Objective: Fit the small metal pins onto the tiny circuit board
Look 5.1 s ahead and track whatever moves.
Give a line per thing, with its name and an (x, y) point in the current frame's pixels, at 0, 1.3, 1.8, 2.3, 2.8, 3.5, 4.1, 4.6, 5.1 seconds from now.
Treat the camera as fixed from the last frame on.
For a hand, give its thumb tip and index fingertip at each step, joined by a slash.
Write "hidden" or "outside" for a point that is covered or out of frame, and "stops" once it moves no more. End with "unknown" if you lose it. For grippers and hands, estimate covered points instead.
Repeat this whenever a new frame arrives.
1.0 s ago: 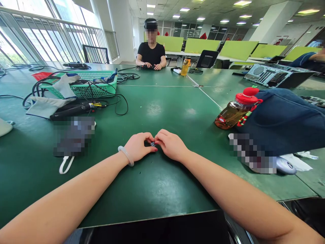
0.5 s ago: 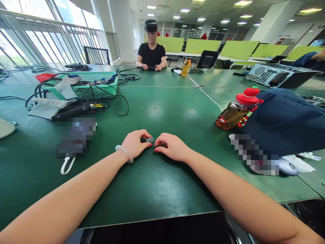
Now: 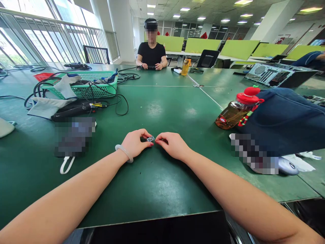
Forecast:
left hand: (153, 144)/(151, 139) (156, 143)/(153, 138) (156, 144)/(153, 139) (156, 147)/(154, 141) (156, 148)/(154, 143) (158, 150)/(155, 145) (158, 149)/(155, 144) (157, 147)/(155, 142) (156, 144)/(156, 139)
right hand: (158, 142)/(156, 144) (161, 144)/(162, 145) (159, 147)/(162, 147) (167, 143)/(167, 145) (166, 142)/(166, 145) (159, 142)/(157, 144) (158, 141)/(157, 143) (159, 140)/(157, 140) (156, 143)/(158, 142)

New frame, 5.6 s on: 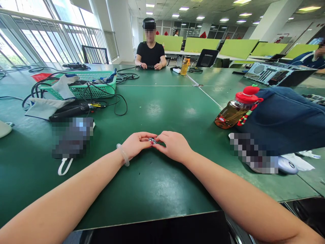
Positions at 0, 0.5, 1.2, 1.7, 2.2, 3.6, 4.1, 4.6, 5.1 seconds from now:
left hand: (156, 144)/(157, 137) (154, 143)/(157, 138) (125, 132)/(130, 129) (105, 131)/(108, 129) (110, 128)/(110, 126) (150, 135)/(153, 135) (149, 136)/(152, 133) (154, 143)/(156, 135) (154, 144)/(158, 135)
right hand: (154, 145)/(157, 143) (153, 144)/(156, 143) (157, 140)/(157, 142) (155, 142)/(154, 143) (156, 144)/(153, 144) (156, 153)/(152, 145) (158, 147)/(156, 147) (156, 138)/(157, 140) (157, 138)/(157, 140)

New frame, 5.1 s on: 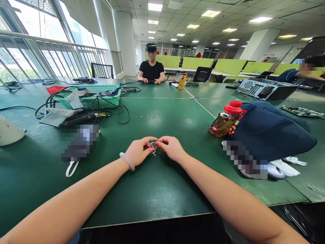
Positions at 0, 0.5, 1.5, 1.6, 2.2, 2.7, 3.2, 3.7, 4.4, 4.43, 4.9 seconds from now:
left hand: (154, 149)/(158, 141) (154, 150)/(158, 140) (150, 148)/(153, 148) (151, 148)/(154, 147) (151, 147)/(154, 144) (150, 147)/(154, 144) (150, 148)/(154, 144) (155, 152)/(155, 147) (154, 151)/(156, 146) stops
right hand: (156, 143)/(156, 146) (155, 144)/(156, 146) (154, 153)/(156, 153) (154, 153)/(157, 154) (156, 152)/(157, 154) (158, 150)/(156, 150) (157, 153)/(157, 155) (155, 148)/(155, 150) (154, 149)/(156, 148) stops

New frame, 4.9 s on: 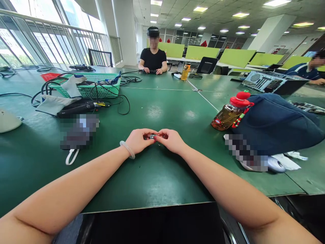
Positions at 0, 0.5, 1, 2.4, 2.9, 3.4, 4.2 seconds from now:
tiny blue circuit board: (152, 137) (153, 137) (151, 138) (149, 129) (151, 131) stops
left hand: (155, 140)/(158, 135) (156, 140)/(156, 135) (152, 141)/(151, 136) (150, 129)/(151, 128) (152, 134)/(151, 131) (153, 135)/(152, 132) (153, 131)/(152, 132)
right hand: (154, 137)/(157, 139) (156, 138)/(158, 140) (159, 143)/(161, 145) (150, 148)/(148, 145) (155, 137)/(157, 138) (156, 134)/(158, 136) (157, 132)/(156, 130)

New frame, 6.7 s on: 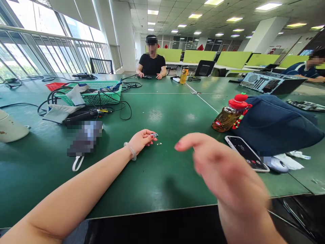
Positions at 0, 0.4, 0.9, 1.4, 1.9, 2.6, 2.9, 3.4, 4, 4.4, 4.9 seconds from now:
small metal pin: (160, 143) (161, 142) (161, 142) (161, 141) (161, 139) (160, 136) hidden hidden hidden hidden hidden
left hand: (157, 135)/(155, 135) (156, 137)/(156, 133) (157, 139)/(157, 136) (157, 142)/(158, 137) (157, 142)/(159, 137) (159, 142)/(159, 139) (159, 143)/(160, 140) (158, 142)/(159, 139) (158, 138)/(160, 135) (154, 138)/(157, 135) (115, 130)/(117, 128)

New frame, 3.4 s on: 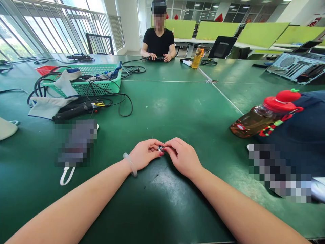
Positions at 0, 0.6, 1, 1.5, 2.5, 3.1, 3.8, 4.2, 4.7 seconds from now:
tiny blue circuit board: hidden hidden hidden hidden hidden hidden (146, 141) (157, 153) (159, 150)
left hand: (164, 153)/(165, 147) (163, 149)/(166, 142) (158, 147)/(161, 142) (112, 131)/(114, 128) (116, 131)/(114, 128) (113, 126)/(114, 126) (149, 142)/(149, 146) (156, 154)/(160, 153) (159, 149)/(164, 152)
right hand: (166, 147)/(164, 148) (163, 151)/(164, 148) (160, 153)/(163, 150) (175, 144)/(173, 144) (175, 145)/(172, 144) (174, 146)/(170, 145) (173, 148)/(170, 146) (171, 151)/(168, 145) (171, 151)/(168, 155)

